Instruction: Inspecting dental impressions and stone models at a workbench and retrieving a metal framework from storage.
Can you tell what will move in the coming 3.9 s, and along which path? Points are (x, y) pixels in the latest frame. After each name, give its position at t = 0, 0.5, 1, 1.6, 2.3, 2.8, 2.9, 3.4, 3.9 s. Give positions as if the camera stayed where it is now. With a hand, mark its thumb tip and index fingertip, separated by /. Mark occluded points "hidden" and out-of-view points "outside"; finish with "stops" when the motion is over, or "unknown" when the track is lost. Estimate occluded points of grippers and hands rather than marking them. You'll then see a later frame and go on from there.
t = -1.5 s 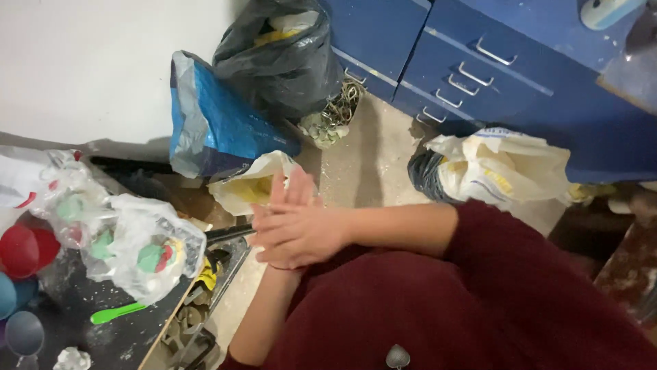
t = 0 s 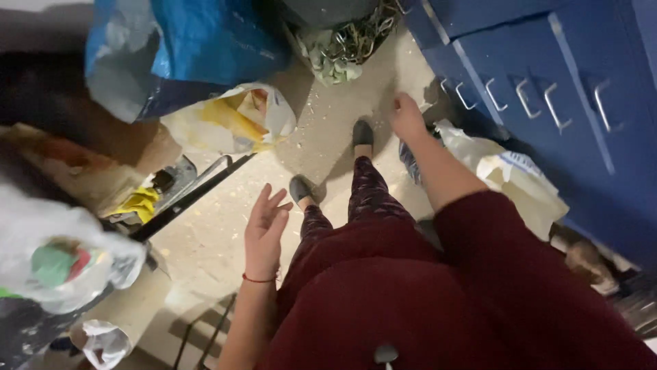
brass dental articulator: hidden hidden hidden (385, 34) (321, 132) (318, 125) stops
left hand: (284, 214)/(266, 188) (338, 171)/(333, 163) (342, 159)/(339, 152) (351, 137)/(349, 130) (333, 137)/(330, 133) (332, 126)/(325, 125) (334, 125)/(326, 127) (333, 124)/(329, 124) (335, 135)/(329, 122)
right hand: (390, 109)/(392, 95) (395, 41)/(399, 44) (400, 50)/(406, 31) (388, 36)/(386, 33) (362, 84)/(362, 79) unknown

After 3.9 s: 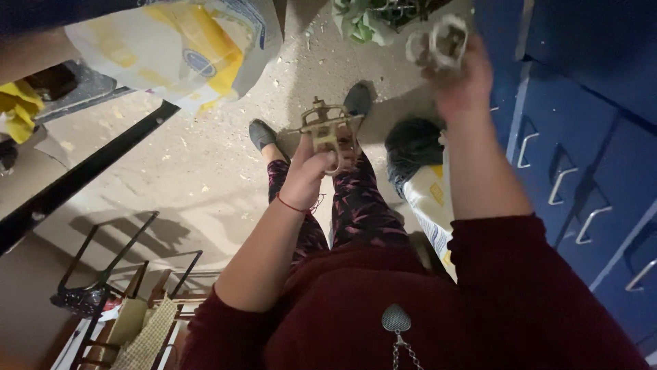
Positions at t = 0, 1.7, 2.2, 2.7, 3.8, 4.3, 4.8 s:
brass dental articulator: (325, 132) outside outside outside (316, 202) (306, 199) (299, 199)
silver and brass metal articulator frames: (438, 46) outside outside outside hidden hidden hidden
left hand: (337, 158)/(334, 124) outside outside outside (310, 209)/(314, 178) (300, 205)/(303, 184) (293, 208)/(297, 180)
right hand: (469, 43)/(457, 29) outside unknown

